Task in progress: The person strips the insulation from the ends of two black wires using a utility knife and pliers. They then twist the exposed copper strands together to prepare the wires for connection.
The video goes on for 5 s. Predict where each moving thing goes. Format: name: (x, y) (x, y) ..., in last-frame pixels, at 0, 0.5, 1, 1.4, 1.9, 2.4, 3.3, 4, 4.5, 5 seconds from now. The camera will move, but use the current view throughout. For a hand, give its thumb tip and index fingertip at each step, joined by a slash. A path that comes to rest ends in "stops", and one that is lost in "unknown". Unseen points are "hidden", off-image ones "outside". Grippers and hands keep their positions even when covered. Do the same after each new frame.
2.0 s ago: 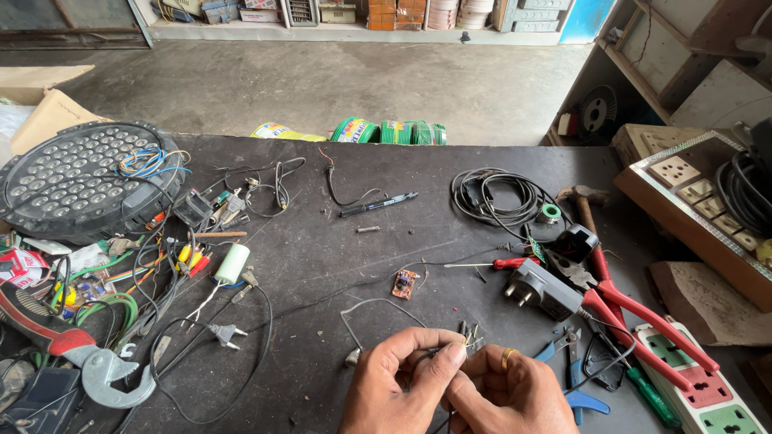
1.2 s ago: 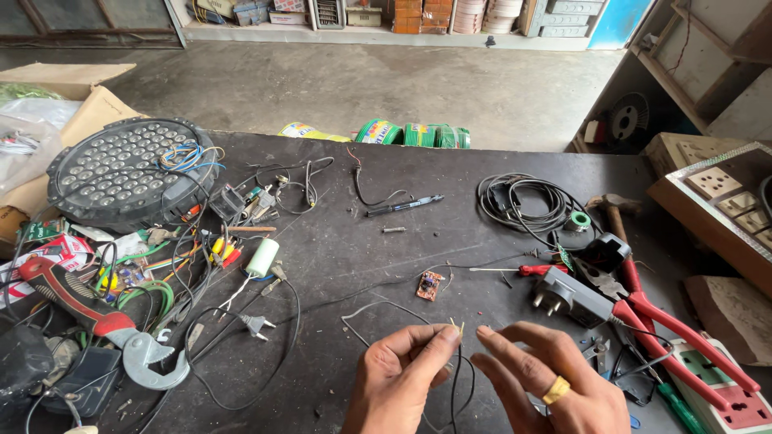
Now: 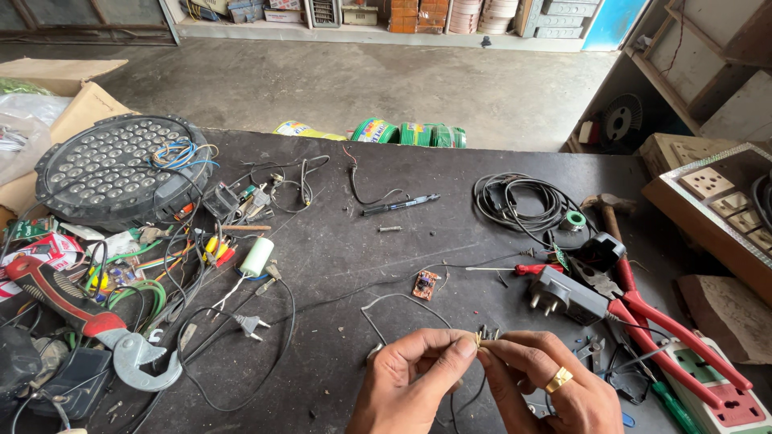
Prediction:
thin black cable: (473, 359) (470, 358) (457, 351) (464, 355) (466, 353) (456, 350) (457, 357) stops
left hand: (467, 344)/(479, 345) (469, 341)/(466, 343) (453, 328)/(458, 335) (461, 334)/(464, 337) (462, 339)/(454, 327) (444, 331)/(419, 313) (446, 334)/(417, 318) stops
right hand: (482, 355)/(488, 344) (482, 376)/(480, 362) (479, 363)/(491, 345) (480, 360)/(484, 344) (472, 362)/(483, 349) (471, 361)/(488, 335) (473, 366)/(473, 342) (478, 366)/(479, 345) (479, 376)/(482, 351) (486, 356)/(473, 370)

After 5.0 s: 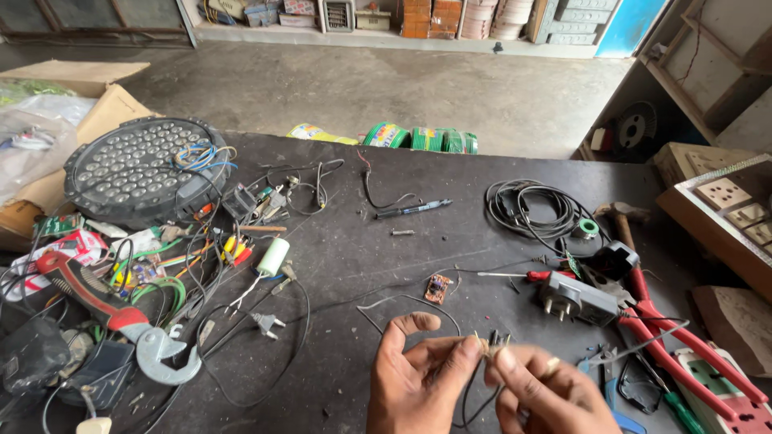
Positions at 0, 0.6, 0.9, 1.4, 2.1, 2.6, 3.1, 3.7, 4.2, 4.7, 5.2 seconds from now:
thin black cable: (481, 362) (489, 364) (495, 365) (491, 368) (495, 371) (490, 365) (499, 365) (487, 329) (493, 341) (502, 348) (496, 344)
left hand: (472, 343)/(440, 320) (478, 345)/(445, 326) (485, 350)/(452, 323) (484, 345)/(448, 323) (489, 351)/(453, 324) (481, 350)/(445, 324) (491, 343)/(458, 313) (486, 305)/(455, 288) (493, 315)/(461, 295) (498, 324)/(466, 302) (499, 324)/(462, 302)
right hand: (507, 361)/(494, 375) (513, 376)/(504, 351) (511, 375)/(508, 367) (508, 379)/(508, 364) (515, 376)/(517, 367) (516, 377)/(519, 358) (518, 363)/(496, 367) (501, 340)/(503, 309) (512, 346)/(513, 327) (515, 334)/(504, 349) (505, 356)/(506, 345)

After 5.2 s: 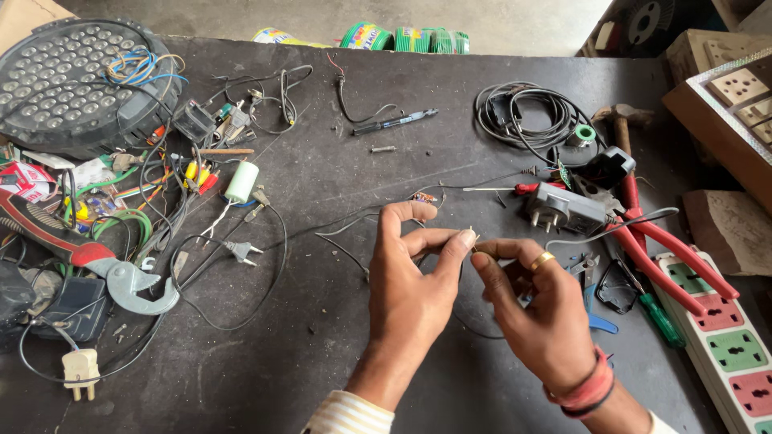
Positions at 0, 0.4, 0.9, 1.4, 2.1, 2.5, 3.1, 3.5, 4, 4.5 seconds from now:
thin black cable: (468, 256) (477, 260) (478, 258) (470, 241) (477, 240) (461, 241) (468, 252) (440, 247) (432, 242) (439, 237)
blue-handled wire stripper: (596, 322) (596, 322) (596, 322) (596, 322) (596, 322) (596, 322) (596, 322) (596, 322) (556, 309) (565, 182)
left hand: (470, 236)/(432, 214) (477, 239)/(447, 215) (476, 241)/(450, 219) (465, 225)/(433, 201) (474, 219)/(444, 193) (459, 216)/(430, 195) (470, 234)/(465, 222) (443, 217)/(437, 212) stops
right hand: (476, 267)/(479, 256) (490, 253)/(485, 257) (488, 254)/(481, 266) (486, 258)/(484, 240) (489, 231)/(484, 246) (501, 228)/(479, 231) (486, 231)/(477, 226) (608, 336)/(604, 306) (580, 319)/(558, 306) (525, 242)/(534, 187)

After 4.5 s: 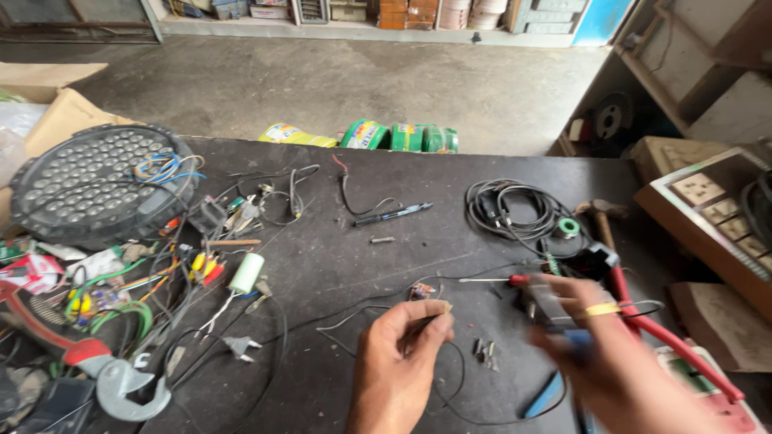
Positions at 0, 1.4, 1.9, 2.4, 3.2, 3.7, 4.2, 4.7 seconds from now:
blue-handled wire stripper: (567, 332) (489, 351) (488, 351) (484, 352) (485, 357) (488, 385) (490, 399) (479, 407)
left hand: (449, 324)/(449, 316) (446, 328)/(450, 328) (445, 329)/(451, 327) (447, 334)/(451, 334) (451, 333)/(450, 331) (448, 335)/(444, 335) (450, 337)/(444, 338) (450, 343)/(447, 344)
right hand: (533, 348)/(536, 292) (476, 367)/(481, 327) (479, 363)/(478, 315) (479, 360)/(480, 312) (468, 364)/(484, 329) (468, 366)/(483, 351) (473, 364)/(485, 374) (470, 364)/(479, 372)

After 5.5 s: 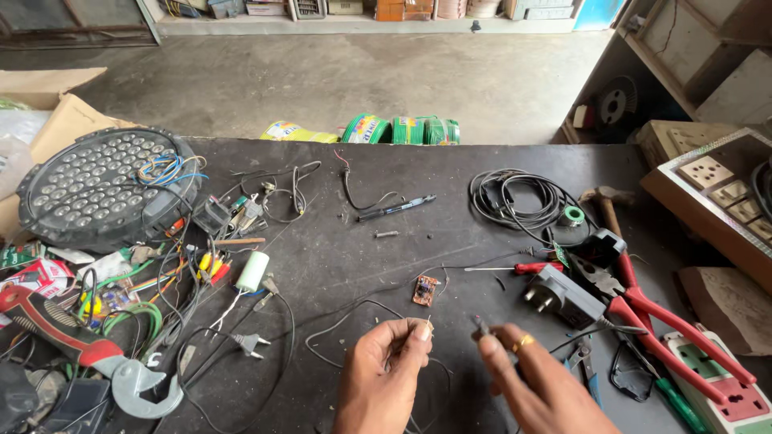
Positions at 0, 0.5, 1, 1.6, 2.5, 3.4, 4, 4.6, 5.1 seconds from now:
thin black cable: (425, 342) (446, 341) (453, 354) (445, 350) (445, 358) (444, 351) (444, 349) (443, 347) (450, 343)
blue-handled wire stripper: (495, 342) (509, 340) (520, 353) (500, 358) (504, 328) (494, 347) (486, 350) (479, 348) (489, 347)
left hand: (426, 331)/(430, 336) (447, 331)/(449, 331) (454, 342)/(451, 328) (447, 337)/(441, 322) (451, 342)/(442, 344) (446, 338)/(443, 341) (450, 338)/(442, 342) (447, 339)/(441, 345) (459, 333)/(449, 333)
right hand: (482, 345)/(480, 331) (468, 342)/(470, 329) (478, 348)/(477, 343) (463, 360)/(463, 351) (484, 332)/(487, 333) (469, 350)/(476, 323) (467, 357)/(475, 333) (465, 351)/(475, 341) (482, 349)/(487, 346)

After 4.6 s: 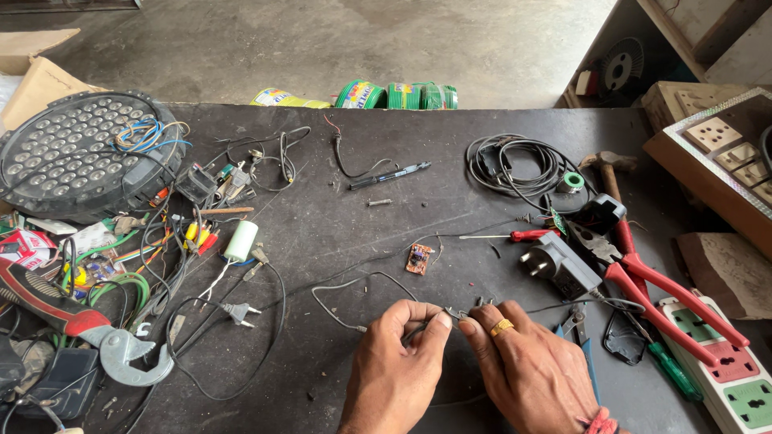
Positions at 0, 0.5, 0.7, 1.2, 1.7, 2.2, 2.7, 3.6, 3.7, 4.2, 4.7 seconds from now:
thin black cable: (442, 325) (448, 321) (477, 373) (441, 332) (439, 320) (453, 327) (459, 331) stops
blue-handled wire stripper: (478, 328) (488, 325) (589, 265) (590, 294) (566, 396) (532, 399) stops
left hand: (446, 317)/(440, 323) (458, 310)/(447, 310) (469, 353)/(464, 352) (439, 312)/(437, 313) (432, 306)/(437, 307) (448, 317)/(453, 319) (462, 325)/(457, 327) stops
right hand: (464, 329)/(474, 319) (482, 326)/(487, 323) (599, 244)/(584, 270) (598, 265)/(578, 270) (551, 405)/(549, 391) (478, 346)/(469, 315) (481, 345)/(476, 319) (488, 338)/(487, 333) (501, 335)/(505, 316) (492, 344)/(483, 317) (480, 339)/(480, 326)

